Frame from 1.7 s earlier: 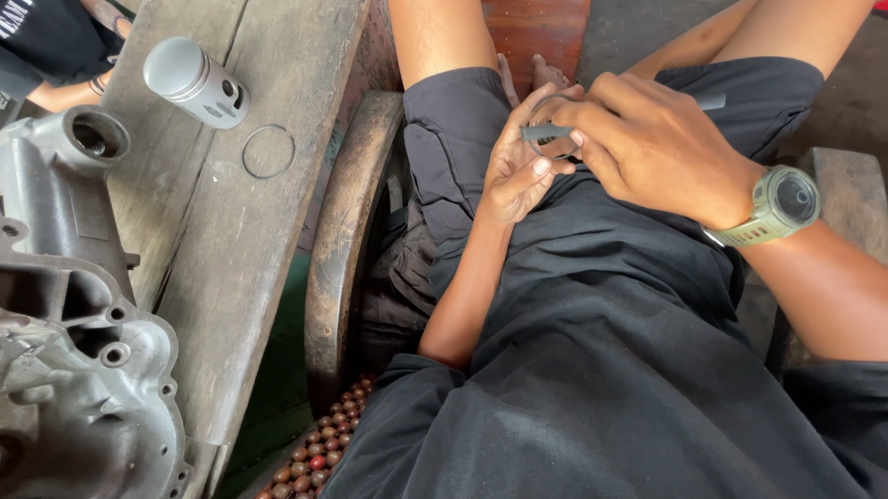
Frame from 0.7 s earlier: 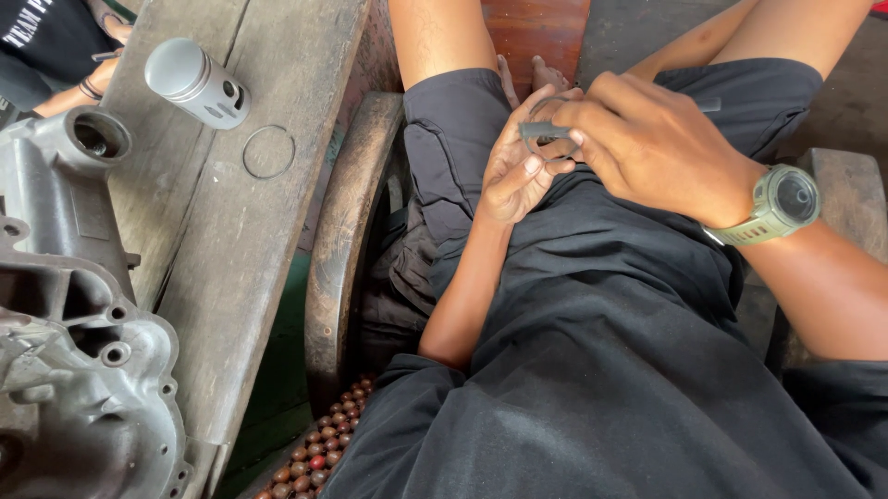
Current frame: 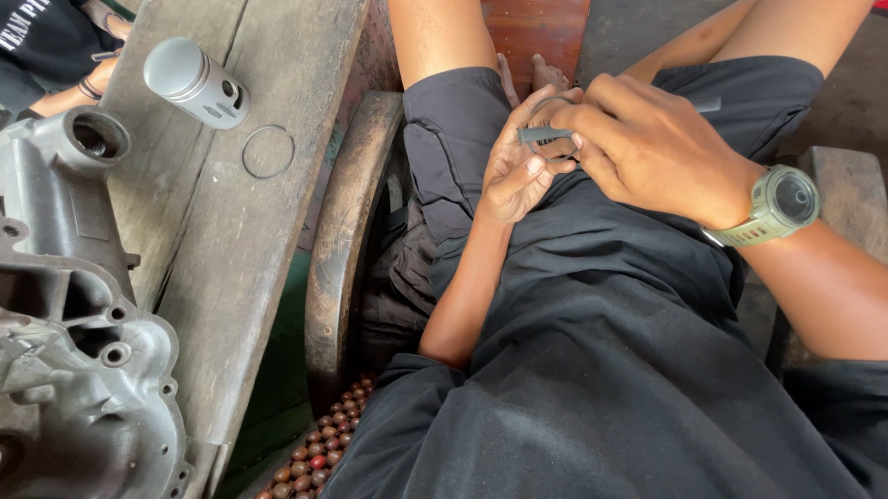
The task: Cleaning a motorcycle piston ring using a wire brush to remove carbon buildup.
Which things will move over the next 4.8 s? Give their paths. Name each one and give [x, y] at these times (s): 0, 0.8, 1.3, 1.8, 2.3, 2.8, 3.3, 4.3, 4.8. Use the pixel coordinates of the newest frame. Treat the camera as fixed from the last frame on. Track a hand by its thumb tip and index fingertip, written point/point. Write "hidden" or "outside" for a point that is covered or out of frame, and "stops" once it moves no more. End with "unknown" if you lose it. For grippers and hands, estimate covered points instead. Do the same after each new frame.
thin metal piston ring: [555, 129] [528, 128] [533, 136] stops
small gray wire brush: [548, 134] [524, 119] [528, 141] [536, 131] [529, 140] [539, 127] [524, 148] [530, 138] [540, 130]
left hand: [542, 158]/[545, 90] [512, 160]/[517, 88] [521, 167]/[534, 96] stops
right hand: [585, 133]/[554, 116] [559, 121]/[541, 102] [561, 144]/[545, 134] [573, 127]/[552, 118] [568, 136]/[546, 131] [575, 124]/[555, 117] [562, 145]/[544, 137] [575, 134]/[548, 130] [581, 124]/[554, 118]

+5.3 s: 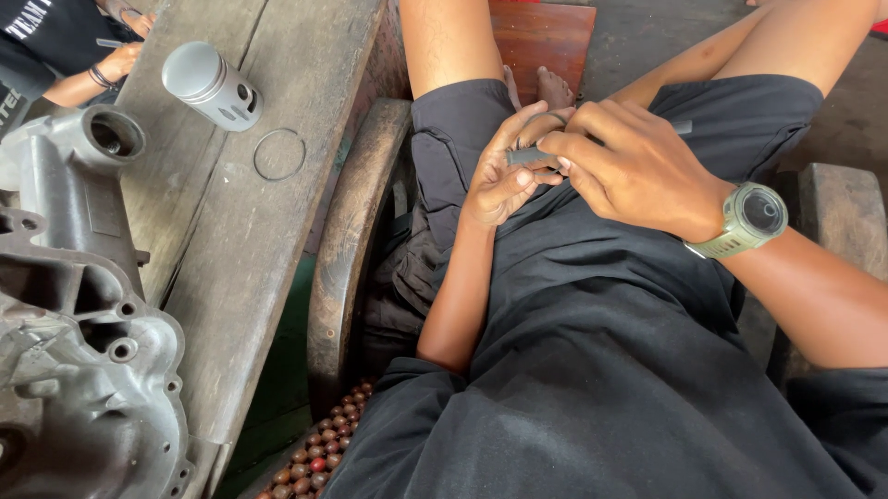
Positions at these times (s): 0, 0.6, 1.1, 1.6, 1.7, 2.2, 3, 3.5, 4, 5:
small gray wire brush: [533, 158] [544, 143] [536, 155] [547, 139] [536, 149] [542, 145] [549, 140] [542, 142] stops
right hand: [567, 156]/[549, 146] [580, 141]/[560, 134] [571, 152]/[552, 144] [590, 135]/[562, 125] [574, 149]/[551, 137] [585, 144]/[553, 132] [594, 134]/[564, 125] [586, 137]/[561, 131] [577, 152]/[555, 139] [580, 146]/[554, 135]

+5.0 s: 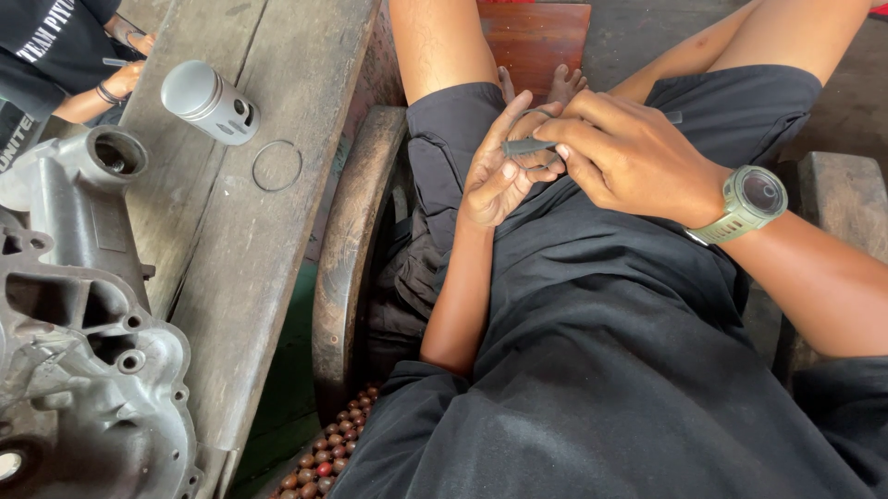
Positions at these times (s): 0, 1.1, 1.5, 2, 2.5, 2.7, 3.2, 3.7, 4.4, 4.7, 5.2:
small gray wire brush: [529, 146] [531, 145] [526, 151] [531, 144] [526, 149] [538, 129] [526, 146] [531, 139] stops
left hand: [516, 162]/[524, 98] [517, 171]/[529, 107] [518, 171]/[526, 108] [515, 174]/[528, 110] [511, 169]/[525, 111] [510, 172]/[524, 111] [512, 171]/[530, 114] [512, 172]/[532, 116] [517, 170]/[527, 102] stops
right hand: [571, 145]/[545, 136] [569, 146]/[540, 131] [566, 152]/[539, 140] [571, 147]/[541, 131] [568, 152]/[537, 138] [578, 132]/[555, 116] [568, 147]/[541, 135] stops

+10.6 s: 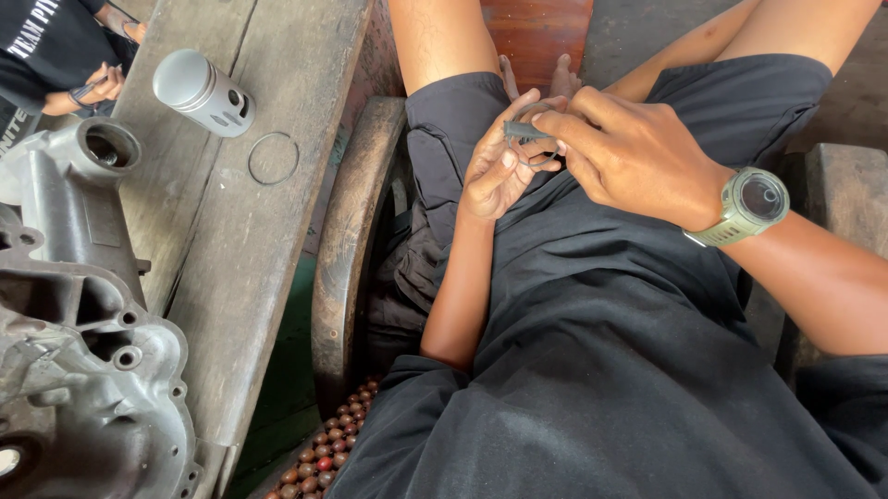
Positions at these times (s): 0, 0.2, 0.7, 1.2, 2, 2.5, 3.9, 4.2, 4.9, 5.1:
small gray wire brush: [527, 130] [531, 128] [529, 128] [529, 127] [526, 129] [534, 128] [540, 115] stops
right hand: [578, 134]/[542, 118] [577, 129]/[546, 116] [578, 130]/[539, 115] [577, 129]/[544, 115] [573, 129]/[543, 118] [572, 133]/[550, 117] [580, 119]/[554, 104] [581, 127]/[553, 108] [581, 117]/[549, 101] [580, 122]/[546, 105]

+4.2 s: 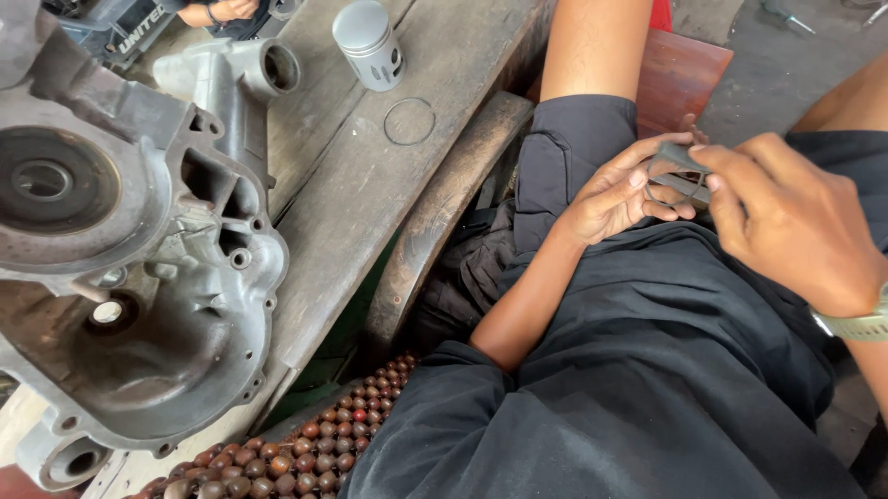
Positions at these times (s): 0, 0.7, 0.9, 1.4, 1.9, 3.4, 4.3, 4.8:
small gray wire brush: [683, 157] [686, 147] [683, 153] [671, 165] [686, 155] [672, 175] [669, 177] [695, 155]
left hand: [642, 176]/[686, 138] [645, 177]/[685, 136] [642, 181]/[684, 140] [644, 181]/[693, 139] [646, 179]/[688, 136] [644, 189]/[679, 136] stops
right hand: [725, 178]/[702, 151] [732, 168]/[704, 142] [728, 172]/[699, 146] [720, 176]/[693, 156] [728, 171]/[707, 145] [715, 188]/[689, 165] [729, 184]/[693, 178] [767, 168]/[726, 158]

